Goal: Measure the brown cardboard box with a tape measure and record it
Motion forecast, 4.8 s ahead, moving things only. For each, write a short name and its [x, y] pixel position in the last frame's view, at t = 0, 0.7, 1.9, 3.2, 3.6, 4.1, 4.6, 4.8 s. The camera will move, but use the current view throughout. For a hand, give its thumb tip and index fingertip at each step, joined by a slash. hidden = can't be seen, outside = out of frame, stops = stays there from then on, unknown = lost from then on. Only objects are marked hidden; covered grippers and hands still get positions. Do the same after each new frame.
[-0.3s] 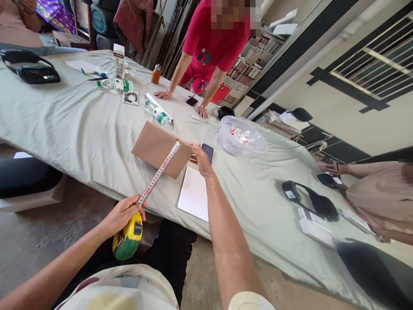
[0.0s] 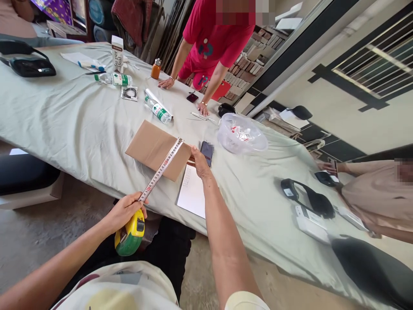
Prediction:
brown cardboard box: [159, 151] [158, 150] [167, 139] stops
yellow and green tape measure: [130, 233] [139, 227] [125, 211] [137, 182] stops
black and silver pen: hidden [217, 193] [217, 193] [198, 200] [204, 198] stops
left hand: [146, 202]/[147, 204] [150, 201]/[152, 198] [136, 187]/[138, 183] [144, 165]/[148, 161] stops
right hand: [192, 146]/[183, 147] [192, 145]/[183, 150] [216, 179]/[212, 173] [193, 193]/[193, 188] [191, 191]/[191, 190] stops

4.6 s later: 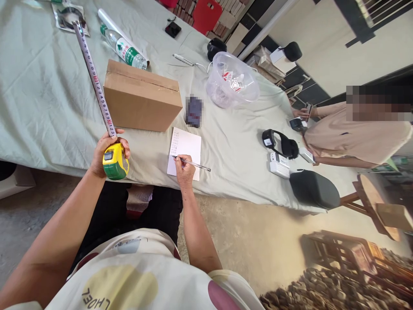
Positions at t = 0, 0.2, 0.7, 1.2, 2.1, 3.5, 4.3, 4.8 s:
black and silver pen: [192, 163] [191, 163] [193, 163] [192, 162] [194, 163] [195, 163] [202, 164] [201, 169]
right hand: [178, 158]/[177, 158] [178, 158]/[177, 158] [181, 157]/[179, 157] [179, 157]/[177, 157] [181, 158]/[180, 157] [182, 158]/[181, 158] [188, 156]/[186, 157] [192, 156]/[191, 152]

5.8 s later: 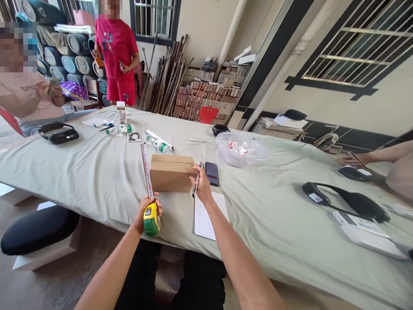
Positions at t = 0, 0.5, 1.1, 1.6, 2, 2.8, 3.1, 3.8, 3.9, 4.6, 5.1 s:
brown cardboard box: [172, 173] [169, 181] [170, 180] [171, 177] [172, 177] [171, 177] [172, 176] [173, 175] [173, 176] [175, 180] [174, 182]
yellow and green tape measure: [152, 219] [151, 223] [164, 240] [167, 250] [170, 255] [177, 243] [177, 238] [176, 241] [174, 243] [124, 240] [116, 207]
black and silver pen: [196, 181] [197, 188] [199, 181] [198, 178] [200, 176] [196, 175] [196, 174] [200, 173] [200, 174] [208, 180] [207, 183]
left hand: [154, 199]/[157, 195] [152, 201]/[153, 197] [169, 213]/[170, 212] [172, 223]/[173, 220] [169, 231]/[173, 224] [180, 224]/[180, 225] [180, 222]/[181, 220] [179, 220]/[180, 221] [179, 219]/[179, 221] [144, 220]/[140, 231] [135, 198]/[138, 193]
right hand: [190, 178]/[193, 169] [190, 182]/[192, 177] [193, 176]/[191, 170] [193, 172]/[192, 166] [190, 171]/[192, 167] [189, 172]/[192, 166] [188, 172]/[192, 166] [195, 167]/[193, 164] [195, 168]/[193, 164] [199, 173]/[195, 170] [196, 178]/[194, 173]

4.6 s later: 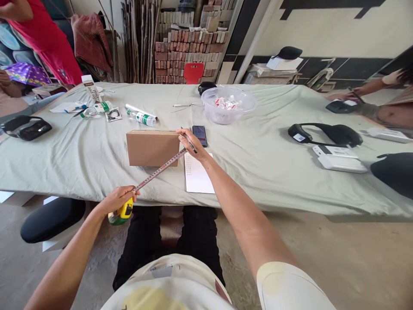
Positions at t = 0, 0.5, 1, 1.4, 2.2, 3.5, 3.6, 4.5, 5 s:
yellow and green tape measure: [121, 212] [106, 187] [102, 176] [104, 171] [105, 170] [106, 170] [107, 169] [108, 173] [109, 173]
black and silver pen: [190, 142] [189, 145] [187, 149] [187, 150] [186, 150] [187, 143] stops
left hand: [136, 192]/[135, 202] [123, 175]/[126, 170] [117, 167]/[127, 157] [119, 162]/[128, 156] [119, 159]/[129, 155] [121, 159]/[128, 156] [121, 158]/[128, 156] [124, 161]/[129, 160] [124, 162]/[130, 160]
right hand: [179, 137]/[176, 135] [176, 142]/[176, 139] [176, 156]/[176, 141] [177, 156]/[176, 141] [178, 157]/[176, 141] [178, 150]/[177, 136] [177, 150]/[177, 135] [176, 144]/[177, 136] [176, 144]/[177, 136]

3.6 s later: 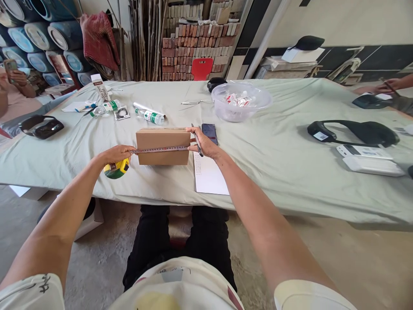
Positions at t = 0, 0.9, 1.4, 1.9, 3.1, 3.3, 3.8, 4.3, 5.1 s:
yellow and green tape measure: [116, 168] [118, 171] [119, 171] [118, 174] [111, 205] [111, 209] [150, 216] [144, 224] [119, 208]
black and silver pen: [197, 142] [198, 141] [198, 142] [200, 143] [211, 148] [204, 152] [202, 157] [202, 153] [201, 147]
left hand: [130, 157]/[136, 154] [133, 160]/[137, 159] [133, 160]/[139, 159] [132, 163]/[138, 162] [130, 189]/[136, 190] [129, 185]/[134, 184] [159, 188]/[158, 184] [157, 201]/[163, 202] [138, 193]/[143, 195]
right hand: [188, 149]/[187, 134] [186, 143]/[187, 134] [186, 143]/[187, 135] [187, 141]/[187, 138] [195, 141]/[189, 143] [191, 150]/[189, 145] [189, 156]/[189, 149] [190, 151]/[188, 146] [188, 148]/[187, 141]

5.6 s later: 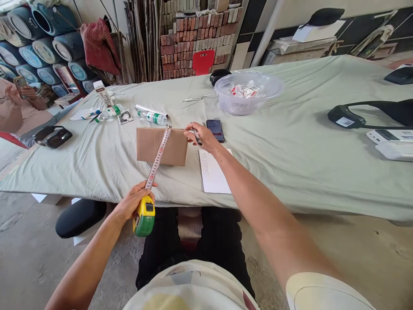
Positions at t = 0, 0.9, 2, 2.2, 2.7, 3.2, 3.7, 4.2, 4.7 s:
yellow and green tape measure: [144, 216] [168, 206] [176, 184] [176, 184] stops
black and silver pen: [196, 136] [196, 134] [236, 165] [235, 175] [229, 181] [226, 182] [227, 182] stops
left hand: [153, 189]/[156, 185] [166, 187]/[163, 172] [173, 167]/[173, 160] [173, 168]/[173, 162] stops
right hand: [184, 134]/[185, 133] [184, 131]/[186, 132] [222, 158]/[216, 157] [219, 171]/[217, 170] [214, 177]/[214, 180] stops

